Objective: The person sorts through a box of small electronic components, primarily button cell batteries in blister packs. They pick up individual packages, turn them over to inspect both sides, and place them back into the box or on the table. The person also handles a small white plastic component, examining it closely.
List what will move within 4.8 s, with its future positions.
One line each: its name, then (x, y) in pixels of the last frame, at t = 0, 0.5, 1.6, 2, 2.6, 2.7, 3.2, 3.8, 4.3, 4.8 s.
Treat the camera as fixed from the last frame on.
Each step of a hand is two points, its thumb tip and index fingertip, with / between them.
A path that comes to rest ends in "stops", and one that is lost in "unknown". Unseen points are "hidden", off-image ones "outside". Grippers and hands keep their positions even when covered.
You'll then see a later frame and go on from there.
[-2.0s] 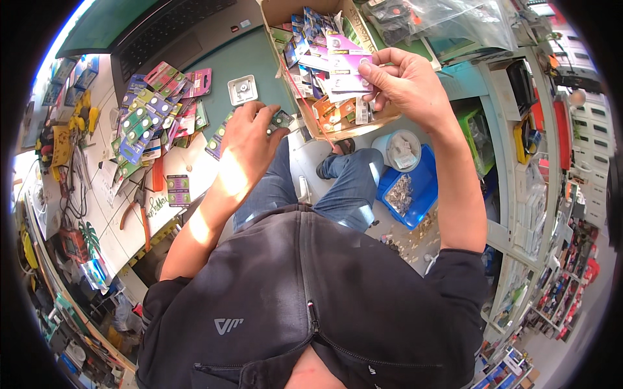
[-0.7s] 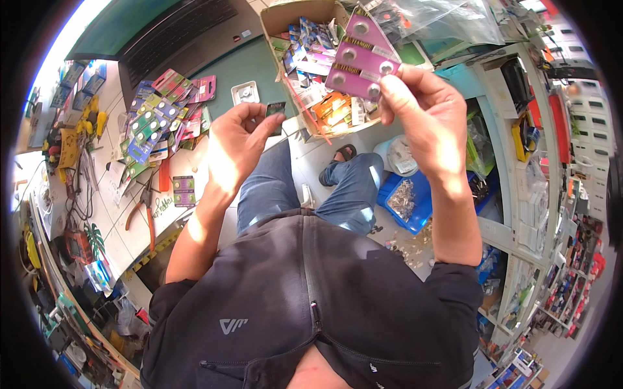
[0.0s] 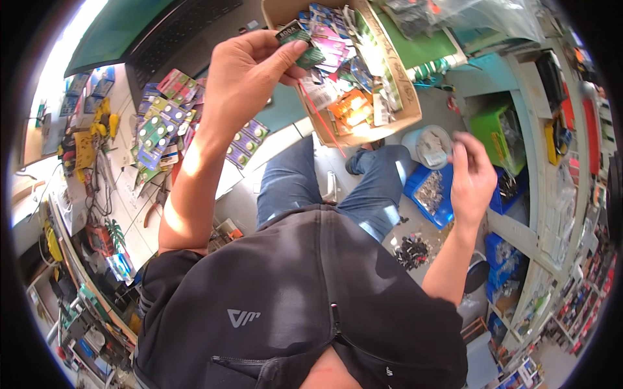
small blue and white battery packs: hidden hidden (375, 75) (352, 52) (334, 26) (343, 29) (380, 64) (366, 48) (357, 31) hidden
left hand: (301, 44)/(299, 50) (346, 84)/(362, 61) (368, 73)/(345, 70) (345, 48)/(330, 50) (335, 27)/(326, 34) (341, 30)/(337, 38) (378, 75)/(367, 78) (350, 61)/(361, 43) (347, 46)/(345, 31) (345, 101)/(338, 74)
right hand: (456, 146)/(456, 136) (429, 178)/(427, 172) (415, 190)/(414, 183) (410, 189)/(410, 182) (408, 191)/(409, 184) (408, 191)/(408, 184) (406, 192)/(407, 185) (406, 195)/(406, 187) stops

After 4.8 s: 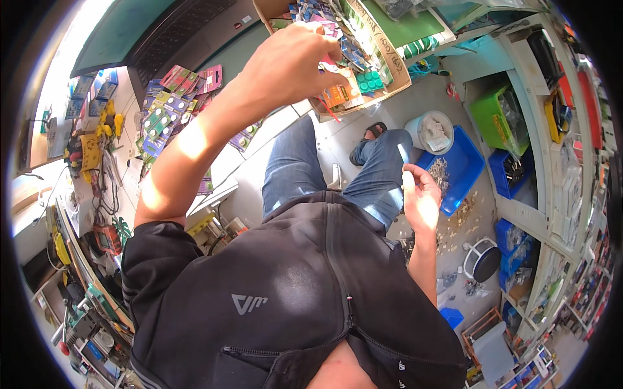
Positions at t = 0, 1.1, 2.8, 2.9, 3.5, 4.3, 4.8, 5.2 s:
left hand: (336, 79)/(327, 55) (356, 89)/(358, 78) (346, 85)/(355, 61) (344, 86)/(356, 62) (336, 89)/(343, 79) (352, 87)/(351, 67) (366, 70)/(376, 60) (364, 75)/(368, 67)

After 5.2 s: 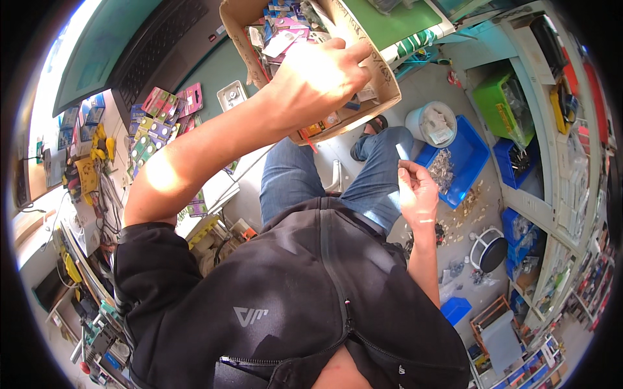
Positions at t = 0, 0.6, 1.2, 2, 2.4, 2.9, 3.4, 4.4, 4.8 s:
long green coin battery strip: hidden (299, 52) (235, 39) (205, 73) (229, 52) (252, 43) (254, 33) (257, 46) (258, 39)
yellow-green battery pack: hidden hidden hidden hidden (320, 39) (328, 36) (355, 34) hidden hidden
left hand: (352, 84)/(356, 75) (267, 74)/(266, 71) (196, 74)/(200, 59) (182, 121)/(181, 99) (230, 79)/(226, 53) (268, 63)/(251, 74) (267, 58)/(251, 69) (267, 58)/(250, 62) (268, 59)/(252, 63)
right hand: (400, 170)/(401, 163) (399, 169)/(399, 161) (406, 149)/(408, 138) (364, 86)/(366, 71) (340, 62)/(344, 54) (335, 54)/(347, 49) (387, 34)/(376, 26) (330, 75)/(336, 66) (348, 66)/(345, 54)

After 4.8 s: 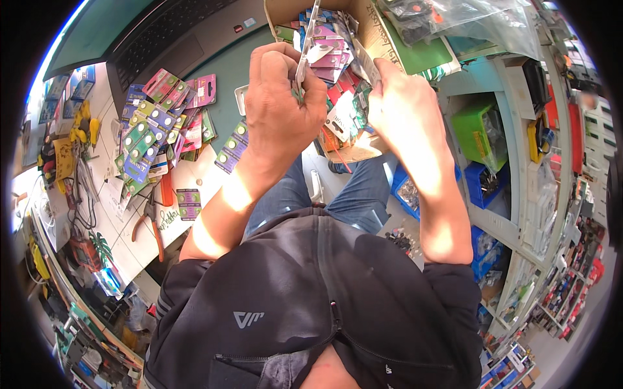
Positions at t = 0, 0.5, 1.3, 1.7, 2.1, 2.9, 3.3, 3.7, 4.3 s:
long green coin battery strip: (308, 47) (314, 49) (299, 42) (299, 40) (296, 56) (300, 68) (309, 88) (309, 89) (306, 93)
blue lithium and green battery card bunch: hidden hidden (348, 65) (355, 76) (342, 98) (339, 104) stops
left hand: (309, 70)/(296, 70) (301, 78)/(328, 20) (318, 80)/(309, 30) (321, 80)/(308, 28) (313, 82)/(291, 38) (326, 97)/(294, 58) (336, 125)/(304, 96) (339, 123)/(305, 99) (342, 129)/(301, 114)
right hand: (375, 92)/(374, 79) (354, 89)/(357, 69) (390, 103)/(392, 76) (394, 106)/(394, 87) (364, 133)/(376, 101) (369, 105)/(373, 88) (331, 63)/(330, 42) (337, 96)/(333, 58) (325, 53)/(324, 32)

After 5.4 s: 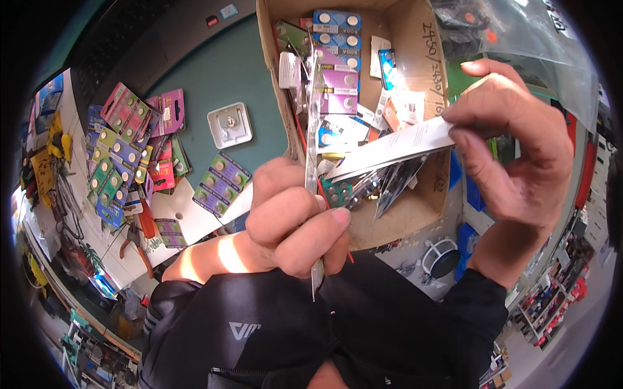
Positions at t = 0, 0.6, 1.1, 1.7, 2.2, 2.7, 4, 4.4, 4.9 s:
purple button cell blister card: (338, 82) (338, 82) (338, 82) (338, 82) (316, 82) hidden hidden (338, 83) (350, 64)
long green coin battery strip: (313, 160) (309, 163) (312, 166) (310, 151) (304, 163) (297, 165) (346, 168) (362, 180) (362, 179)
blue lithium and green battery card bunch: (399, 146) (401, 152) (380, 126) stops
small blue button cell pack: (338, 131) (338, 131) (338, 131) (338, 131) (338, 131) hidden hidden (325, 68) (346, 60)
left hand: (334, 204)/(335, 221) (361, 217)/(354, 216) (337, 205)/(353, 205) (328, 204)/(343, 201) (334, 205)/(336, 215) (326, 203)/(337, 232) (383, 257)/(384, 200) (384, 249)/(381, 201) (383, 237)/(395, 199)
right hand: (466, 137)/(461, 118) (455, 132)/(435, 94) (358, 130)/(370, 113) (399, 118)/(420, 110) (350, 110)/(326, 95) (382, 112)/(369, 86) (333, 55)/(303, 33) (385, 75)/(374, 70) (418, 110)/(417, 95)

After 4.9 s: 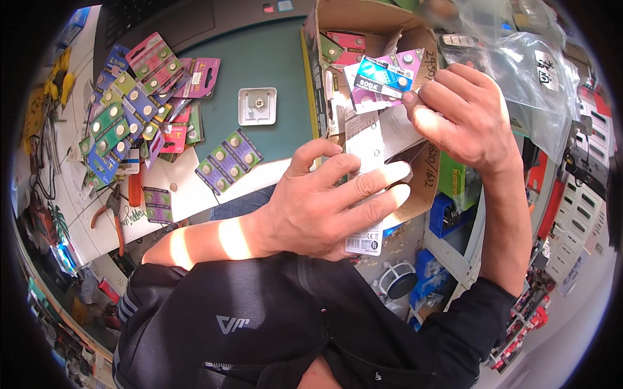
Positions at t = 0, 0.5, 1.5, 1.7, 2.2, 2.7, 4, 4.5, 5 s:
purple button cell blister card: (384, 82) (383, 81) (420, 111) (420, 119) (453, 169) (435, 231) (433, 157) (420, 105) (420, 105)
long green coin battery strip: (365, 177) (364, 181) (366, 196) stops
small blue button cell pack: (383, 78) (383, 80) (433, 148) (428, 125) (459, 230) hidden hidden hidden hidden
left hand: (380, 227)/(397, 192) (382, 228)/(396, 191) (406, 161)/(391, 131) (390, 113)/(376, 111) (413, 211)/(459, 154) (416, 279)/(441, 285) (345, 254)/(349, 201) (253, 251)/(254, 231) (238, 243)/(228, 222)
right hand: (424, 127)/(427, 115) (410, 99)/(432, 117) (447, 175)/(451, 186) (451, 167)/(457, 182) (471, 225)/(474, 249) (442, 276)/(457, 297) (461, 200)/(463, 181) (294, 249)/(294, 240) (272, 246)/(269, 233)

